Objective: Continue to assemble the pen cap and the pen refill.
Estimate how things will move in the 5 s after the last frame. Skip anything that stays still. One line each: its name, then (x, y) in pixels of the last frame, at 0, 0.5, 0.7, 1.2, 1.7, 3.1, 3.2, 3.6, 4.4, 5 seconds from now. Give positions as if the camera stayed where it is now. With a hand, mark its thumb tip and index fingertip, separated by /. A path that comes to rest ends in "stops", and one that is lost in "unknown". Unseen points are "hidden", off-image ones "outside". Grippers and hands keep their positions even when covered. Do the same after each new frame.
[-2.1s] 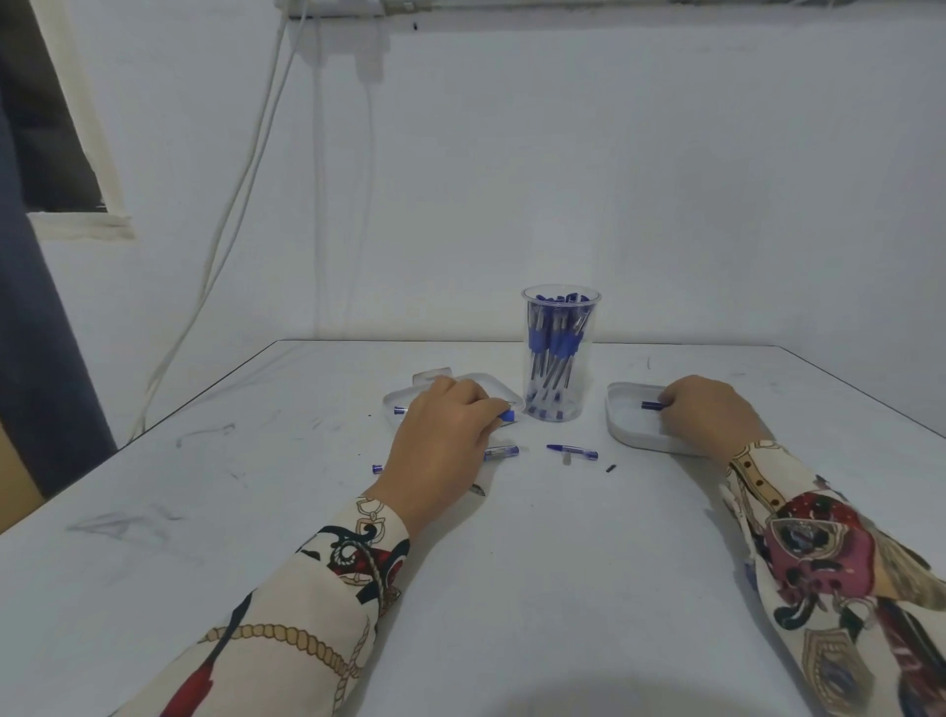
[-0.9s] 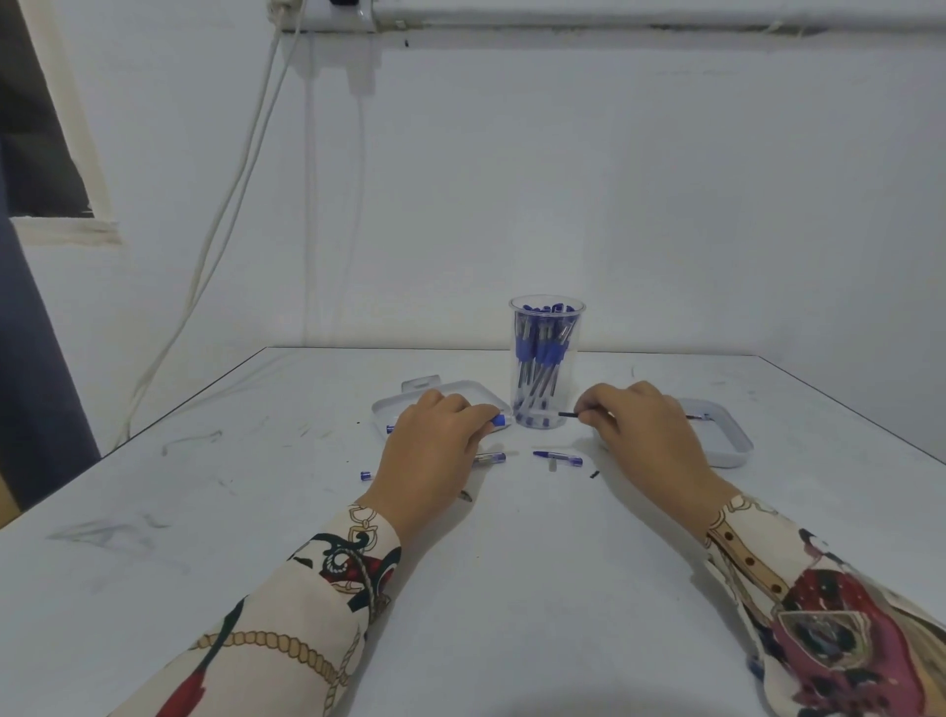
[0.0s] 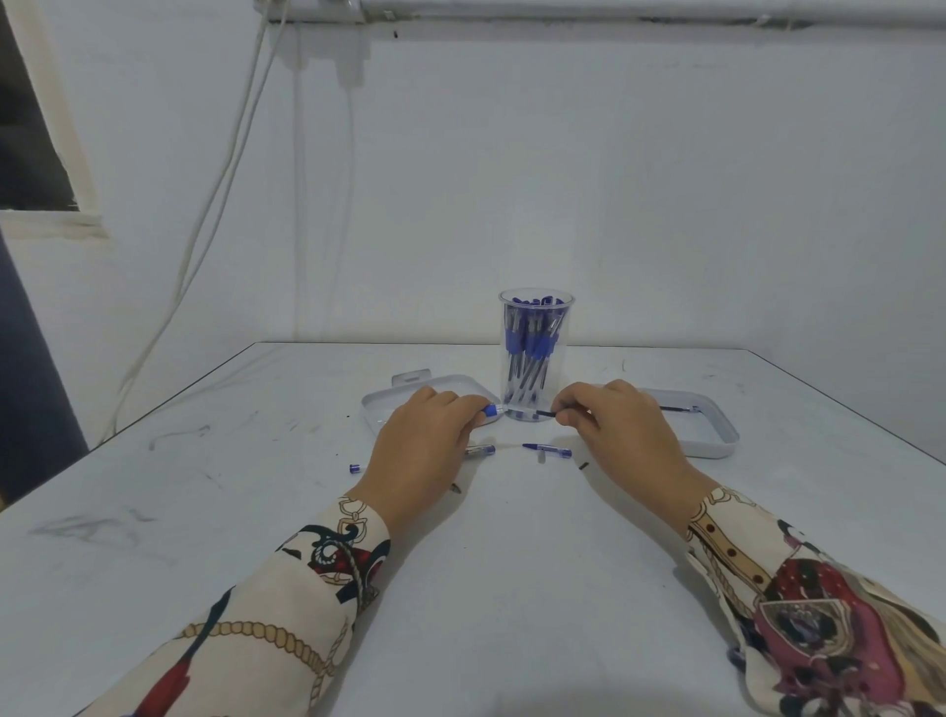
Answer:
clear pen barrel with blue grip: (440, 418) (440, 420) (445, 420) (443, 423) (447, 422) (452, 430) stops
blue ink refill: (591, 414) (592, 414) (584, 417) (542, 418) (517, 420) hidden hidden hidden hidden hidden
small pen tip cone: (541, 457) (541, 457) (541, 457) (541, 457) (541, 457) (548, 463) (547, 460) (546, 421) (525, 423) (528, 425)
left hand: (476, 405)/(488, 397) (477, 412)/(485, 411) (483, 421)/(489, 415) (481, 421)/(489, 415) (484, 422)/(490, 413) (489, 429)/(500, 416) (490, 432)/(499, 418) (486, 430)/(497, 416) (492, 430)/(501, 417) (499, 432)/(508, 416)
right hand: (561, 401)/(553, 406) (562, 400)/(551, 403) (556, 402)/(544, 405) (559, 424)/(542, 383) (560, 417)/(554, 417) (544, 447)/(536, 446) (547, 451)/(543, 454) (548, 419)/(544, 414) (534, 420)/(525, 422) (537, 421)/(531, 426)

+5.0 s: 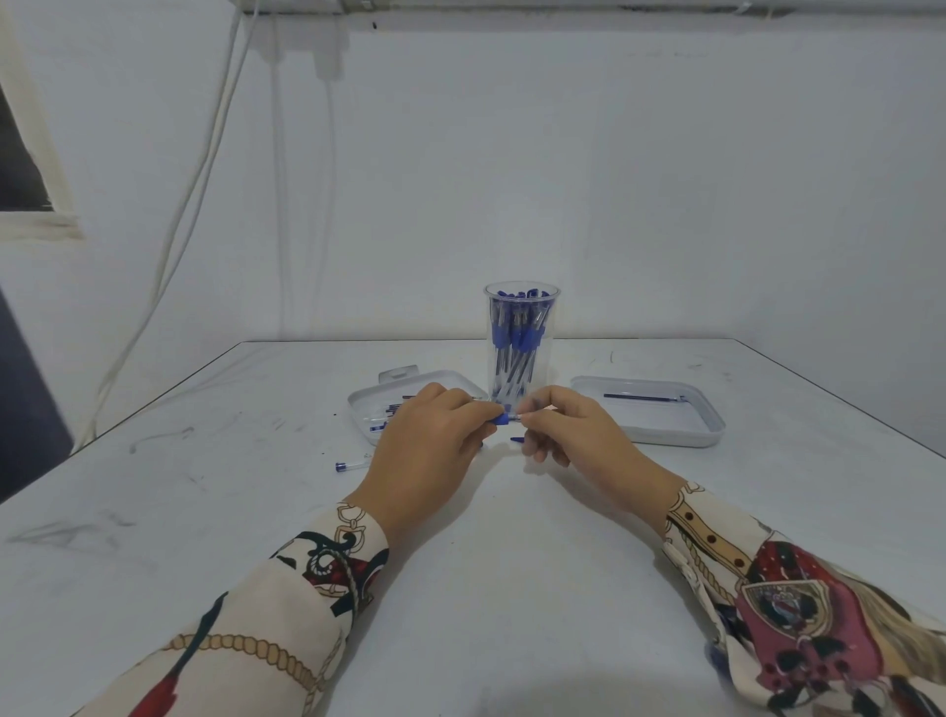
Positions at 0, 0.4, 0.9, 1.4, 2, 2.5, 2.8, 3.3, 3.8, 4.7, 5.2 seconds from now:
clear pen barrel with blue grip: (443, 423) (446, 422) (446, 423) (447, 424) (437, 425) (437, 430) (442, 431) (449, 439) (449, 444) (456, 430) (530, 377)
clear and blue pen cap: (532, 442) (532, 442) (532, 442) (532, 442) (534, 440) (521, 427) (513, 428) (517, 428) (520, 431) (513, 414) (587, 357)
left hand: (485, 426)/(494, 410) (487, 425)/(495, 409) (488, 426)/(495, 410) (492, 429)/(498, 414) (478, 415)/(488, 399) (478, 423)/(488, 410) (481, 427)/(492, 417) (504, 430)/(504, 405) (509, 429)/(506, 434) (498, 417)/(493, 417) (461, 402)/(462, 402)
right hand: (524, 414)/(517, 419) (525, 395)/(512, 426) (525, 396)/(516, 422) (522, 401)/(516, 427) (537, 431)/(530, 427) (535, 413)/(520, 418) (525, 419)/(512, 425) (517, 444)/(519, 410) (512, 447)/(519, 404) (525, 416)/(524, 406) (602, 352)/(602, 346)

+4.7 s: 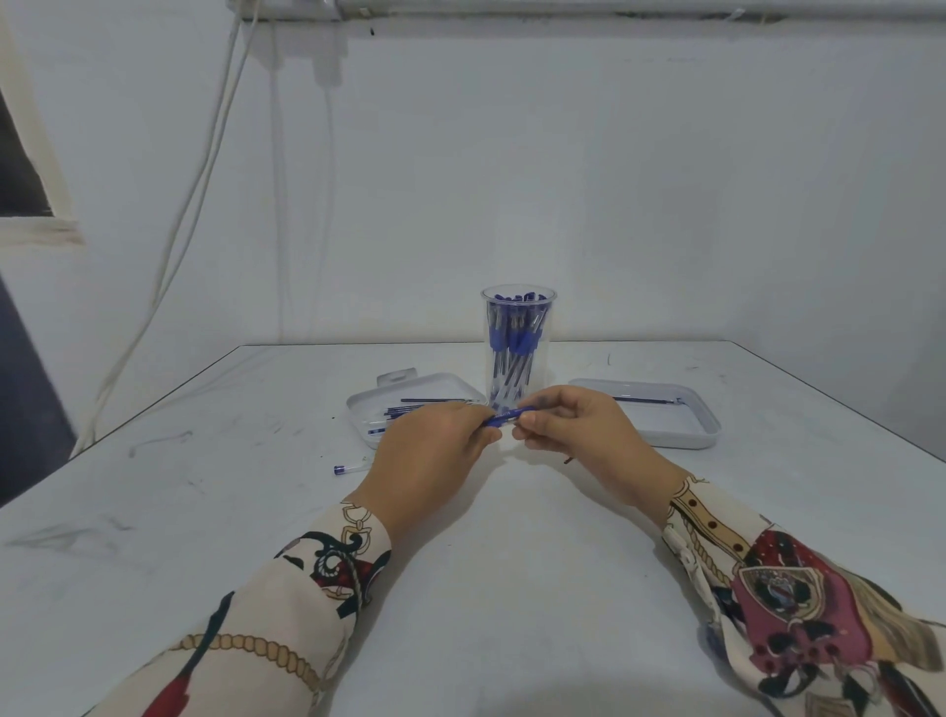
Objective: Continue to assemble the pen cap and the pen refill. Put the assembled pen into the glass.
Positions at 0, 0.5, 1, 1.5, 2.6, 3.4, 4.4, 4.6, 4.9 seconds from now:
clear pen barrel with blue grip: (454, 433) (527, 380) (575, 263) (518, 344) hidden hidden hidden hidden hidden
clear and blue pen cap: (510, 417) (583, 361) (622, 240) (528, 280) hidden hidden hidden hidden hidden
clear pen barrel with blue grip: (408, 460) (408, 460) (408, 460) (408, 460) (409, 458) (439, 443) (429, 440) stops
clear and blue pen cap: (465, 447) (465, 447) (465, 447) (465, 447) (465, 452) (507, 439) (510, 433) (520, 426) (530, 436)
left hand: (495, 421)/(491, 420) (459, 406)/(459, 405) (497, 337)/(470, 304) (512, 321)/(487, 313) (451, 439)/(442, 467) (507, 435)/(503, 438) (502, 430)/(501, 410) (467, 416)/(474, 407) (465, 423)/(480, 425)
right hand: (522, 419)/(521, 410) (598, 356)/(599, 350) (634, 236)/(639, 225) (533, 268)/(525, 267) (542, 403)/(533, 413) (521, 434)/(512, 429) (528, 426)/(522, 428) (537, 420)/(531, 424) (547, 421)/(542, 421)

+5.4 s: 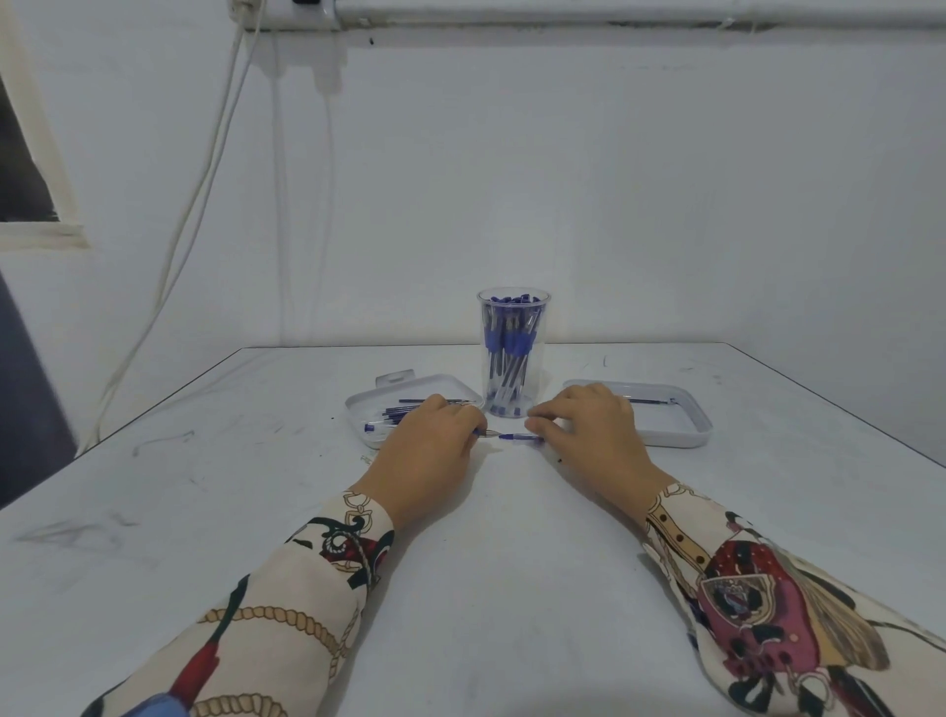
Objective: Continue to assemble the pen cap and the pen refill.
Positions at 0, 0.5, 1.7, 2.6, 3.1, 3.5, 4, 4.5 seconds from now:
small pen tip cone: (491, 433) (502, 432) (506, 426) (506, 426) (521, 424) (528, 443) stops
right hand: (531, 408)/(523, 407) (504, 419)/(500, 426) (508, 415)/(509, 439) (511, 430)/(510, 429) (527, 423)/(521, 417) (533, 435)/(522, 438) (529, 440)/(516, 426) (512, 424)/(500, 406)

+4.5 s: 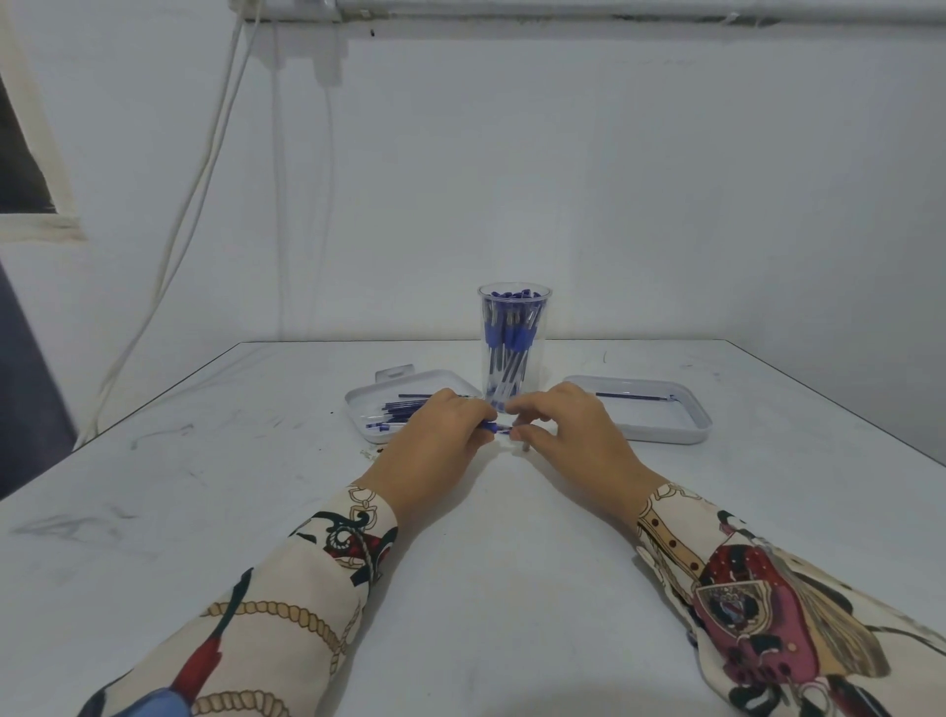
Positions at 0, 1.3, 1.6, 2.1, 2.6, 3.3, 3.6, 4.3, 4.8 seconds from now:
clear pen barrel with blue grip: (439, 426) (371, 376) (364, 371) (375, 378) (432, 403) (434, 406) stops
blue ink refill: (501, 429) (511, 390) (435, 394) (435, 395) hidden hidden hidden hidden hidden
blue ink refill: (636, 396) (636, 396) (636, 396) (636, 396) (636, 401) (638, 407) (627, 388) (572, 394) (569, 398)
left hand: (489, 421)/(496, 411) (401, 377)/(414, 367) (396, 371)/(410, 360) (403, 374)/(418, 360) (442, 413)/(469, 392) (449, 411)/(473, 390) (449, 403)/(472, 384) (451, 400)/(471, 371) (451, 402)/(475, 376)
right hand: (511, 419)/(500, 402) (543, 378)/(533, 379) (478, 378)/(458, 381) (479, 383)/(460, 385) (602, 381)/(588, 381) (626, 401)/(618, 406) (618, 374)/(606, 380) (545, 381)/(539, 383) (542, 384)/(533, 388)

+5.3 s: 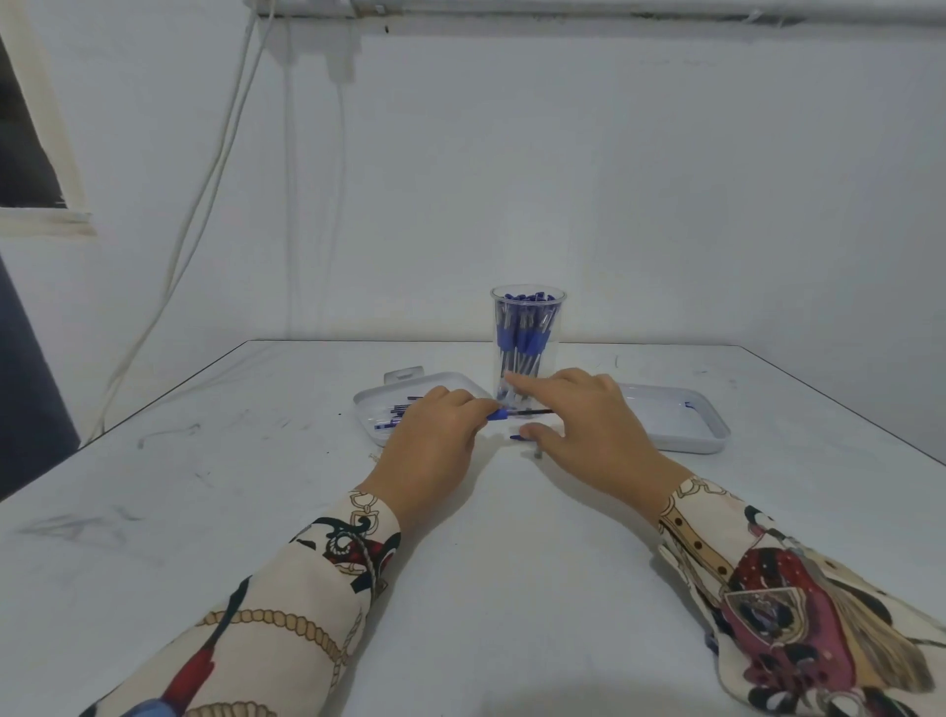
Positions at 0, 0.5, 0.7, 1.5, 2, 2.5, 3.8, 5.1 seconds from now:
small pen tip cone: (538, 452) (538, 452) (538, 452) (534, 416) (525, 418) (524, 417) (524, 415) (506, 423)
blue ink refill: (538, 412) (503, 414) hidden hidden hidden hidden hidden hidden
left hand: (468, 420)/(494, 401) (471, 411)/(492, 392) (475, 420)/(496, 403) (470, 412)/(494, 390) (478, 418)/(499, 403) (484, 424)/(503, 406) (486, 428)/(507, 407) (478, 410)/(491, 404)
right hand: (522, 417)/(503, 367) (545, 409)/(544, 408) (532, 415)/(530, 413) (531, 418)/(535, 410) (525, 423)/(527, 415) (528, 400)/(525, 426) (527, 398)/(523, 417) (544, 406)/(528, 411)

